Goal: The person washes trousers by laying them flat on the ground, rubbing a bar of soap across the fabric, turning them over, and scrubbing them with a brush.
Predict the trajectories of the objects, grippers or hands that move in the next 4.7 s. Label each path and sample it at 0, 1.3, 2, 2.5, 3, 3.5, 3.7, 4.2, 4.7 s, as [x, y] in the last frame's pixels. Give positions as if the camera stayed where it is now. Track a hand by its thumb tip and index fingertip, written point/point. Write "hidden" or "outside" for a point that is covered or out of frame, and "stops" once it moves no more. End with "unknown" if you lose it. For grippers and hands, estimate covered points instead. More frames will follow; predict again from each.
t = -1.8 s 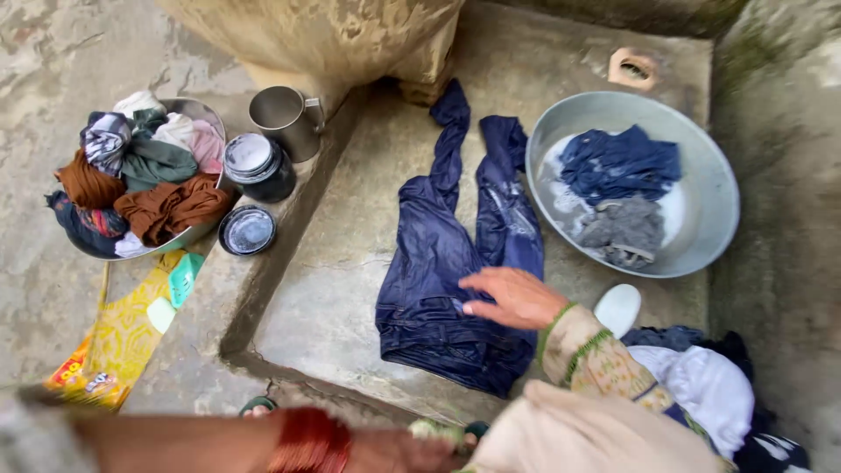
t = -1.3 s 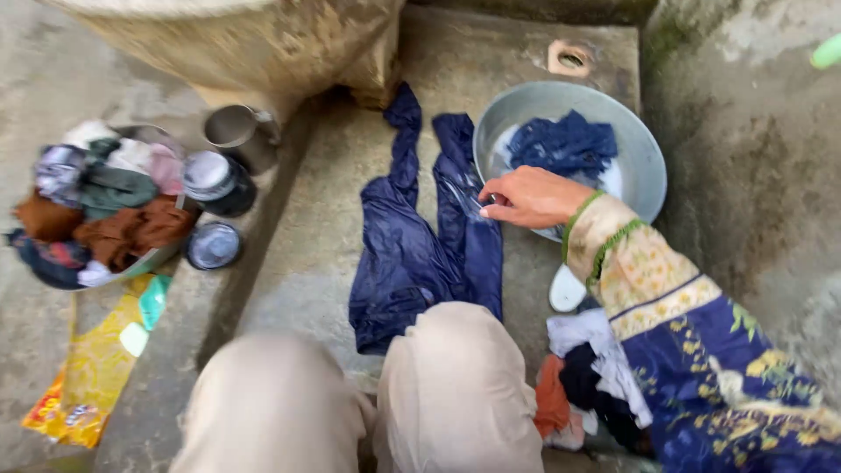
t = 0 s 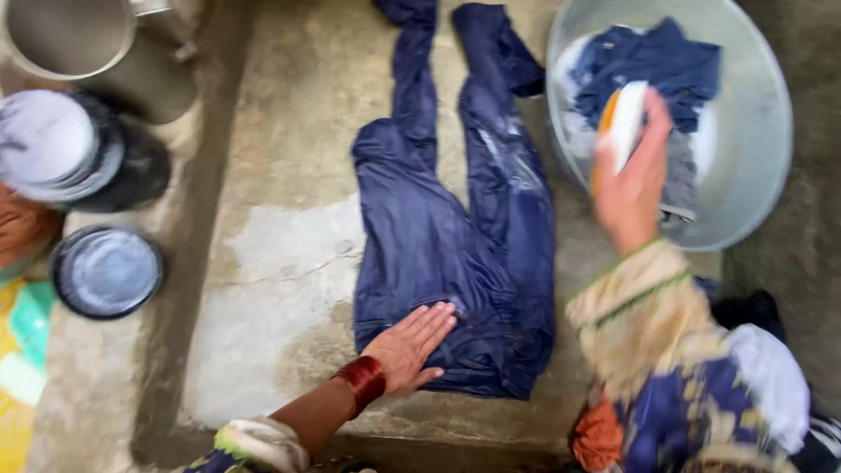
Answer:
navy blue trousers: [449, 250] [466, 246] [436, 261] [437, 259] [433, 260] [437, 244] [457, 209] [465, 224] [446, 252]
white scrub brush with orange bristles: [623, 125] [404, 318] [408, 127] [403, 127] [384, 125] [420, 130] [404, 283] [398, 301] [415, 159]
left hand: [445, 372]/[453, 318] [445, 411]/[459, 363] [433, 420]/[448, 365] [435, 413]/[449, 358] [435, 419]/[448, 363] [437, 414]/[448, 358] [434, 409]/[437, 366] [439, 426]/[445, 381] [428, 374]/[447, 347]
right hand: [600, 151]/[641, 111] [399, 315]/[387, 283] [396, 166]/[392, 120] [385, 160]/[387, 118] [375, 163]/[366, 124] [409, 161]/[403, 120] [407, 284]/[389, 265] [397, 255]/[393, 215] [418, 173]/[417, 131]

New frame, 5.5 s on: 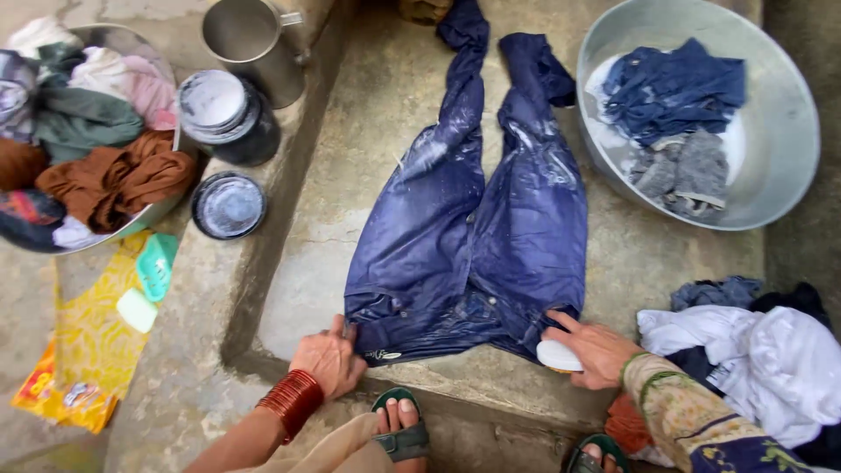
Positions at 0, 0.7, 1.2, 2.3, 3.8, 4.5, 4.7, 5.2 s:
navy blue trousers: [467, 236] [467, 224] [468, 223] [472, 250] [463, 180] [472, 211] [473, 212] [478, 217]
white scrub brush with orange bristles: [560, 355] [512, 345] [504, 326] [584, 213] [504, 172] [595, 175] [620, 124] [599, 104]
left hand: [362, 357]/[358, 315] [426, 322]/[451, 297] [428, 287]/[433, 271] [429, 118]/[423, 117] [440, 256]/[448, 203] [455, 304]/[461, 273] [471, 320]/[483, 274] [475, 308]/[493, 286]
right hand: [575, 382]/[542, 336] [529, 373]/[499, 324] [515, 354]/[506, 298] [564, 220]/[590, 208] [490, 181]/[492, 164] [598, 159]/[583, 149] [616, 111]/[640, 85] [597, 111]/[625, 70]

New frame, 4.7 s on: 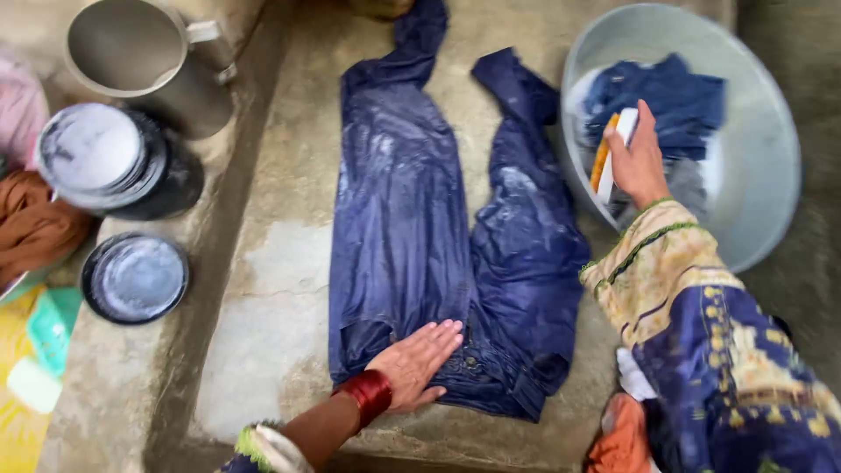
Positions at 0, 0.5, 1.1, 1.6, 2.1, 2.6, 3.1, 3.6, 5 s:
white scrub brush with orange bristles: [614, 152] [601, 140] [433, 101] [414, 111] [398, 113] [405, 108] [398, 104] [373, 120] [411, 203]
left hand: [444, 390]/[458, 334] [448, 369]/[469, 341] [444, 385]/[462, 359] [429, 359]/[450, 338] [417, 353]/[429, 332] [416, 367]/[429, 340] [414, 372]/[427, 345] [418, 378]/[435, 343] [422, 370]/[445, 338]
right hand: [611, 138]/[639, 108] [597, 147]/[635, 103] [417, 133]/[423, 91] [402, 148]/[399, 107] [389, 149]/[386, 108] [395, 149]/[397, 107] [387, 145]/[386, 107] [363, 153]/[360, 118] [423, 220]/[404, 181]

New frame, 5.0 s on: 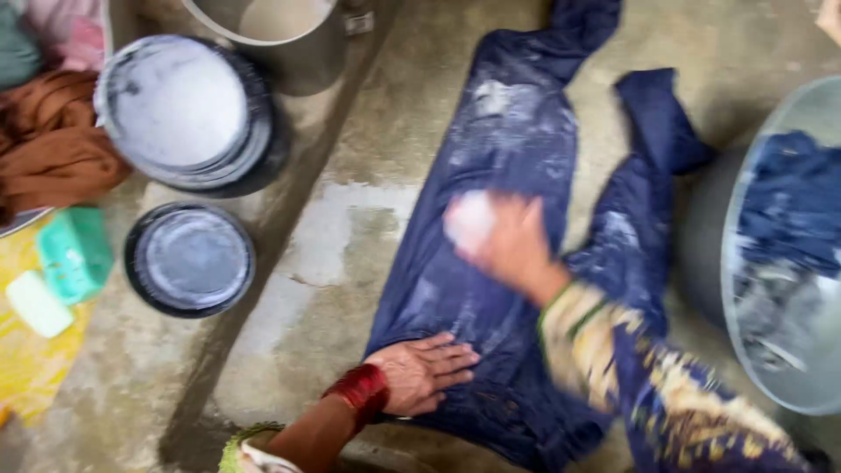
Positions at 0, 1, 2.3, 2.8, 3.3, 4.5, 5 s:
navy blue trousers: [506, 296] [504, 220] [502, 325] [494, 317] [473, 391] [589, 261] [486, 321]
white scrub brush with orange bristles: [470, 222] [478, 261] [536, 461] outside outside [545, 301] [541, 307]
left hand: [438, 402]/[468, 374] [431, 404]/[459, 373] [437, 398]/[440, 391] [354, 389]/[384, 368] [373, 425]/[331, 435] [579, 31]/[577, 30] [513, 90]/[549, 19]
right hand: [476, 242]/[473, 198] [471, 279]/[469, 241] outside/[526, 434] outside/[536, 467] outside [533, 300]/[554, 290] [527, 304]/[548, 295]

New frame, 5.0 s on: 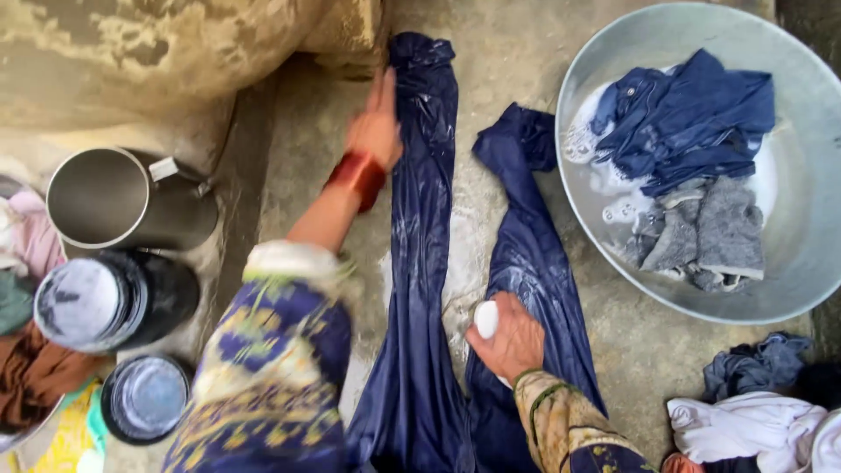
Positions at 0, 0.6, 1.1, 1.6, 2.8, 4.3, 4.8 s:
navy blue trousers: [434, 355] [421, 386] [436, 372] [433, 337] [458, 280] [462, 346] [426, 337]
white scrub brush with orange bristles: [488, 323] [473, 425] [518, 465] [466, 322] [371, 346] [391, 283] [407, 177]
left hand: [387, 141]/[378, 78] [350, 355]/[344, 354] [331, 393]/[318, 371] [422, 404]/[454, 382] [431, 441]/[460, 411] [447, 436]/[470, 412] [406, 391]/[396, 351]
right hand: [470, 325]/[493, 308] [443, 397]/[448, 373] [482, 447]/[484, 406] [438, 314]/[473, 262] [371, 328]/[352, 281] [392, 291]/[387, 257] [393, 189]/[417, 150]

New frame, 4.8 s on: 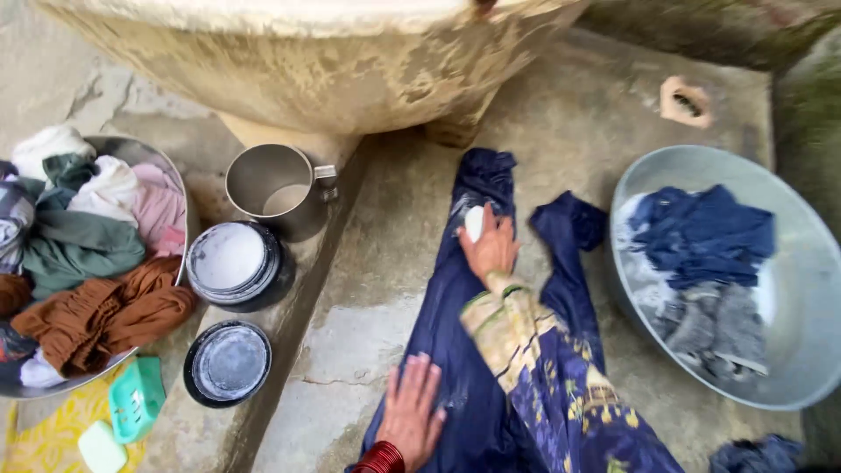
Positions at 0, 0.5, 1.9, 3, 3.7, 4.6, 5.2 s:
navy blue trousers: [467, 368] [448, 383] [462, 400] [477, 348] [472, 323] [452, 358] [499, 446]
white scrub brush with orange bristles: [474, 225] [476, 386] [469, 470] [499, 194] [407, 377] [461, 207] [644, 455]
left hand: [439, 418]/[437, 376] [393, 365]/[402, 322] [496, 149]/[480, 149] [443, 446]/[463, 411] [448, 436]/[470, 406] [448, 450]/[465, 400] [396, 385]/[401, 379]
right hand: [461, 232]/[488, 205] [458, 368]/[469, 361] outside/[459, 453] [481, 224]/[495, 187] [419, 376]/[396, 340] [457, 222]/[467, 191] [587, 446]/[605, 412]

